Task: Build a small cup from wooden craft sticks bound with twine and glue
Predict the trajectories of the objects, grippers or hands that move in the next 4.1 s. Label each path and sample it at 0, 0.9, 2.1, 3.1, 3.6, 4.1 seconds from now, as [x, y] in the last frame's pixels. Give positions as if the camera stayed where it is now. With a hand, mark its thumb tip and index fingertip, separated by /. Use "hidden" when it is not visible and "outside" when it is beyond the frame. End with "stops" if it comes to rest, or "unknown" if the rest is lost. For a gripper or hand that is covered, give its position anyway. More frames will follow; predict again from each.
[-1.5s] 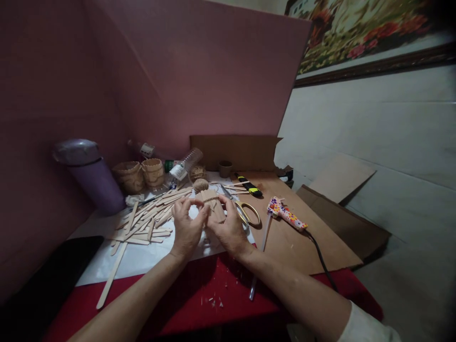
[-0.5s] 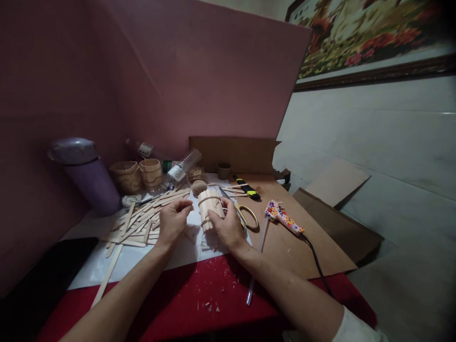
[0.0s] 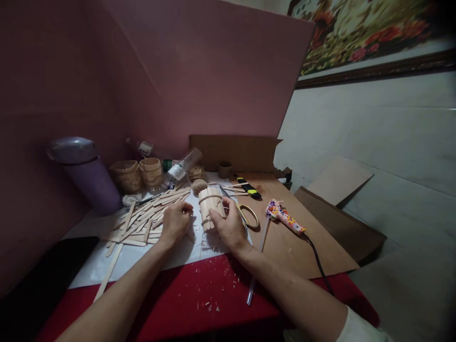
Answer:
craft stick cup bound with twine: [211, 205] [207, 199] [207, 205] [215, 217] stops
floral patterned hot glue gun: [282, 215] [282, 215] [289, 202] [253, 216] stops
left hand: [188, 211]/[193, 208] [209, 204]/[209, 192] [204, 201]/[207, 203] [214, 210]/[220, 204] stops
right hand: [212, 209]/[220, 198] [205, 212]/[216, 191] [281, 209]/[287, 217] [243, 220]/[256, 243] [243, 222]/[253, 245] [244, 222]/[255, 249]

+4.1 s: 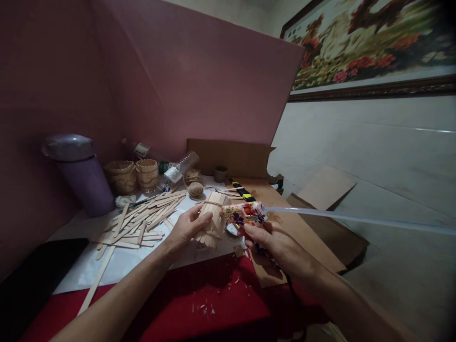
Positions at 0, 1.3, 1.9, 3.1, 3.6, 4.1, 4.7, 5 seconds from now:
craft stick cup bound with twine: [212, 219] [213, 219] [213, 219] [212, 214] [203, 200] [227, 193] [222, 200] [217, 204]
floral patterned hot glue gun: [252, 218] [253, 219] [252, 218] [269, 218] stops
short twine piece: hidden hidden hidden hidden hidden [188, 215] [202, 202] [207, 204]
left hand: [212, 213]/[216, 207] [212, 212]/[216, 205] [212, 212]/[216, 206] [209, 208]/[211, 206] [201, 204]/[201, 193] [186, 215]/[186, 216] [201, 206]/[198, 208] [208, 206]/[202, 208]
right hand: [241, 223]/[252, 249] [243, 225]/[255, 251] [242, 226]/[253, 250] [271, 217]/[268, 212] [195, 223]/[200, 196] [218, 210]/[230, 186] [214, 218]/[226, 189] [210, 224]/[223, 189]

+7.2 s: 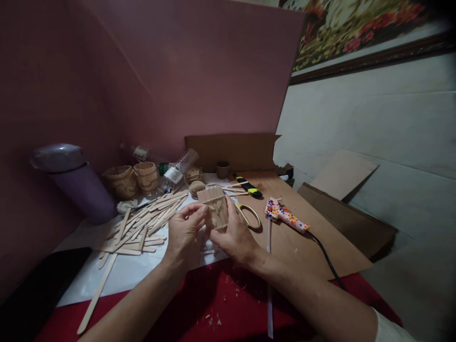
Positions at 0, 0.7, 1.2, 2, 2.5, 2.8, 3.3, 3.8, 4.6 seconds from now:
left hand: [213, 206]/[203, 208] [211, 204]/[202, 209] [212, 204]/[198, 198] [210, 203]/[201, 198] stops
right hand: [211, 230]/[222, 194] [209, 232]/[221, 194] [205, 232]/[220, 195] [206, 232]/[218, 194] [208, 234]/[218, 195] [208, 234]/[218, 195] [206, 231]/[217, 193] [214, 209]/[214, 196] [213, 210]/[211, 198]

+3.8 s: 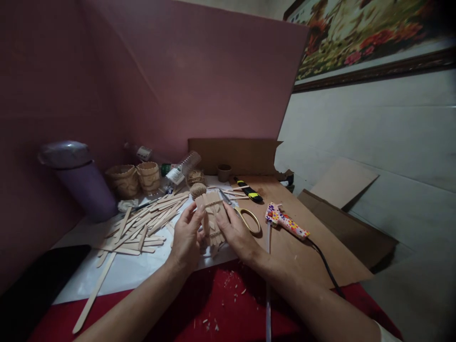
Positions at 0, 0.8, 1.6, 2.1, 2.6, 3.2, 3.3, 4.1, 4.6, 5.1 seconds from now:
left hand: [207, 205]/[202, 201] [210, 207]/[204, 200] [213, 207]/[204, 199] [213, 208]/[204, 200] [209, 206]/[203, 199] [210, 210]/[204, 204] stops
right hand: [216, 211]/[215, 198] [215, 212]/[213, 201] [215, 212]/[211, 199] [214, 212]/[210, 199] [216, 211]/[212, 202] [214, 214]/[209, 205] [213, 217]/[209, 205] [210, 223]/[208, 205] [209, 225]/[210, 199] [209, 226]/[218, 194]

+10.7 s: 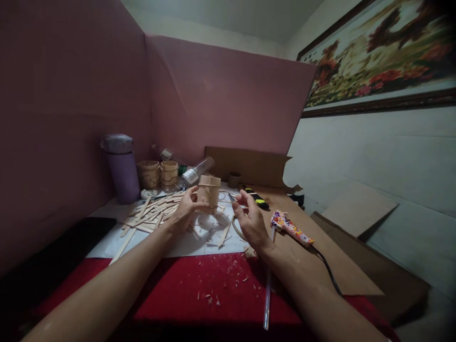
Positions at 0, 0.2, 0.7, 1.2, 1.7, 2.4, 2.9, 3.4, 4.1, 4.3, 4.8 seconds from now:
craft stick cup bound with twine: [209, 193] [212, 196] [207, 194] [198, 187] [192, 185] [197, 187] [205, 192] [213, 200] [215, 202] [214, 203] [204, 195]
short twine piece: hidden hidden hidden hidden [210, 204] [226, 195] [220, 197] [216, 200] [219, 201] [219, 201] [227, 200]
left hand: [209, 204]/[203, 186] [211, 208]/[207, 188] [209, 205]/[203, 187] [203, 195]/[199, 184] [197, 191]/[192, 183] [202, 193]/[194, 183] [208, 199]/[204, 189] [219, 208]/[213, 192] [218, 203]/[217, 192] [218, 202]/[217, 192] [209, 199]/[204, 188]
right hand: [234, 201]/[237, 191] [233, 202]/[235, 191] [231, 205]/[233, 194] [231, 201]/[227, 204] [211, 206]/[211, 205] [228, 198]/[225, 197] [223, 199]/[220, 198] [221, 202]/[217, 203] [222, 202]/[222, 199] [222, 202]/[221, 199] [229, 201]/[226, 203]

